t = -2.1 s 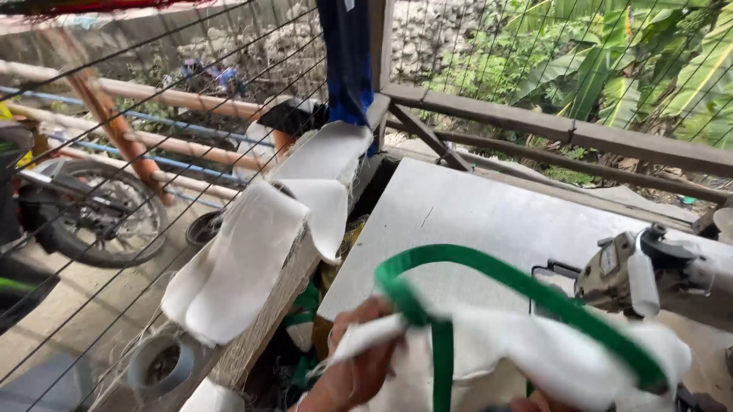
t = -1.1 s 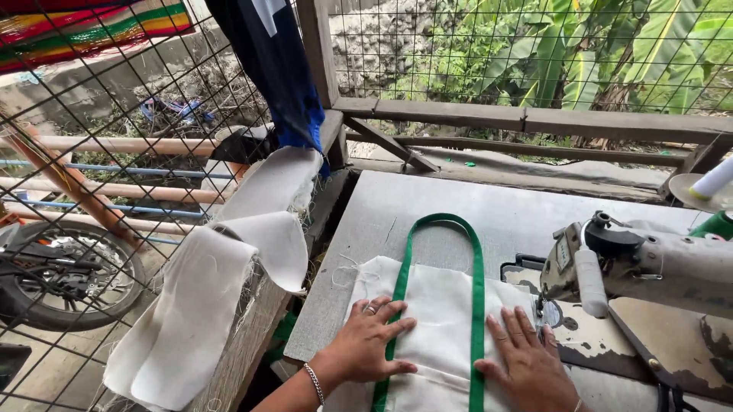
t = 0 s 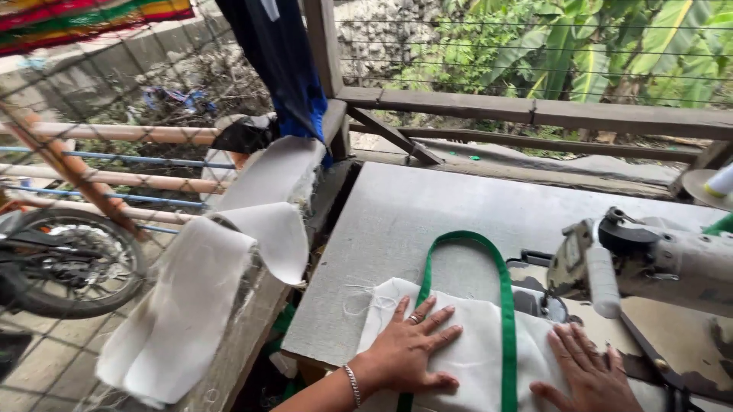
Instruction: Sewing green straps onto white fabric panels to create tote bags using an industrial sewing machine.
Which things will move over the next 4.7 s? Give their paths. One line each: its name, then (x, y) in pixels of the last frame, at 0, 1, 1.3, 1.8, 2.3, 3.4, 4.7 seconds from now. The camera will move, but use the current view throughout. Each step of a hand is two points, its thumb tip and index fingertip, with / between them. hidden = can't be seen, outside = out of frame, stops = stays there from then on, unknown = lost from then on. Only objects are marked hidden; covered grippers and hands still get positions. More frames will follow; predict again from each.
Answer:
white fabric bag panel with green straps: (470, 360) (458, 365) (458, 356) (460, 352) (443, 375) (444, 371) (447, 377)
left hand: (456, 383)/(459, 326) (435, 376)/(444, 321) (435, 380)/(447, 324) (436, 383)/(448, 325) (432, 373)/(441, 320) (446, 356)/(450, 306) (297, 410)/(299, 407)
right hand: (534, 384)/(552, 330) (552, 319)/(558, 317) (567, 331)/(557, 311) (566, 334)/(555, 316) (558, 340)/(543, 317) (547, 348)/(548, 318) outside/(438, 378)

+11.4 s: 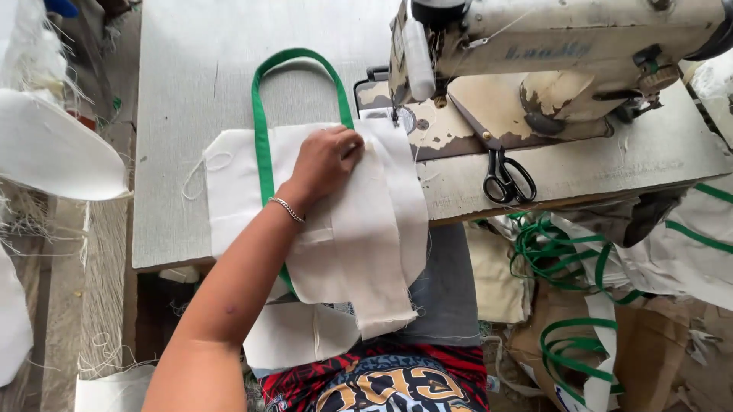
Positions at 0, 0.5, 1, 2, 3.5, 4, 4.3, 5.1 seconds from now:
long white fabric strip: (372, 240) (371, 247) (371, 246) (389, 228) (383, 233) (385, 227) (387, 214) (392, 222)
left hand: (359, 151)/(360, 148) (359, 154)/(359, 150) (359, 149)/(359, 149) (375, 135)/(383, 122) (384, 145)/(388, 145) (383, 143)/(388, 139) (383, 135)/(389, 130) (406, 202)/(408, 164)

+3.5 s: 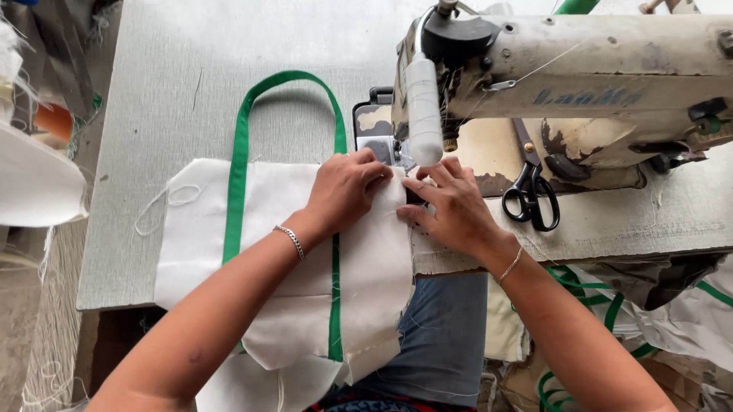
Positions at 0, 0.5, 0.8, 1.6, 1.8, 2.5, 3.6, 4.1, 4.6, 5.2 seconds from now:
white fabric bag panel with green straps: (286, 261) (290, 258) (290, 247) (291, 254) (291, 252) (292, 252) (287, 252) (288, 255) (288, 259) (299, 276)
long white fabric strip: (373, 280) (377, 272) (380, 256) (384, 271) (384, 269) (383, 269) (376, 267) (378, 276) (381, 264) (387, 300)
left hand: (383, 178)/(387, 178) (382, 174)/(389, 171) (383, 164)/(390, 160) (402, 251)/(408, 205) (403, 251)/(408, 205) (402, 256)/(409, 211) (394, 252)/(406, 209) (395, 255)/(406, 213) (403, 400)/(413, 368) outside
right hand: (398, 210)/(401, 182) (402, 205)/(403, 173) (405, 193)/(404, 164) (598, 158)/(644, 136) (590, 170)/(632, 146) (610, 166)/(606, 170) (456, 119)/(442, 115) (479, 221)/(483, 209) (396, 334)/(394, 326) (433, 360)/(414, 370)

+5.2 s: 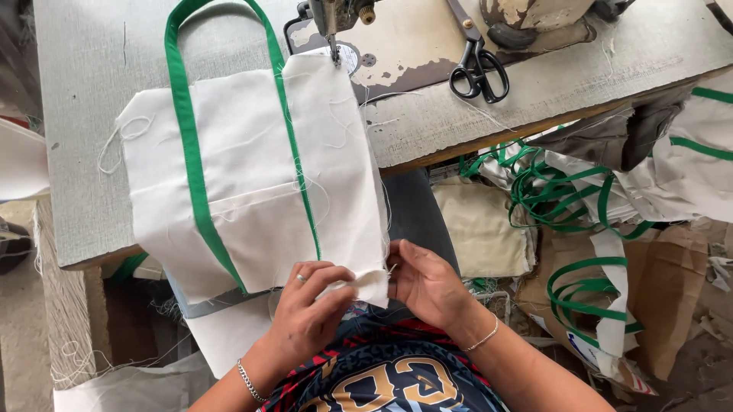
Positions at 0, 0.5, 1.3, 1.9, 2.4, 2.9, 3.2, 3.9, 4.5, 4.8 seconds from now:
white fabric bag panel with green straps: (246, 177) (249, 181) (246, 182) (248, 181) (249, 178) (233, 111) (223, 54) (227, 61) stops
long white fabric strip: (341, 189) (346, 187) (341, 188) (343, 187) (347, 184) (328, 127) (318, 123) (325, 122) stops
left hand: (349, 295)/(352, 294) (356, 296)/(357, 296) (363, 300)/(366, 300) (319, 197)/(330, 156) (313, 202)/(325, 167) (293, 130)/(306, 97) (327, 134)/(325, 98) (348, 156)/(340, 156) (354, 159)/(345, 148) (342, 168)/(342, 152)
right hand: (403, 243)/(387, 257) (392, 269)/(398, 259) (402, 279)/(398, 276) (399, 273)/(395, 273) (411, 274)/(401, 259) (375, 160)/(373, 170) (358, 132)/(359, 139) (372, 166)/(370, 149) (369, 162)/(370, 150) (368, 168)/(371, 146)

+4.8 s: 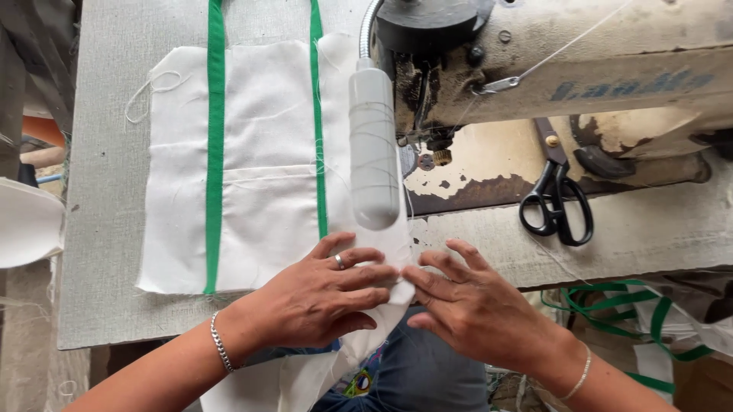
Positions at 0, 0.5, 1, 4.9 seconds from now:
white fabric bag panel with green straps: (269, 169) (270, 83) (258, 81) (258, 208)
long white fabric strip: (366, 246) (346, 203) (351, 192) (400, 171)
left hand: (378, 321)/(381, 298) (359, 206)/(371, 205) (362, 207)/(378, 176) (363, 135)/(360, 136)
right hand: (408, 320)/(415, 289) (399, 242)/(397, 187) (417, 213)/(427, 209) unknown

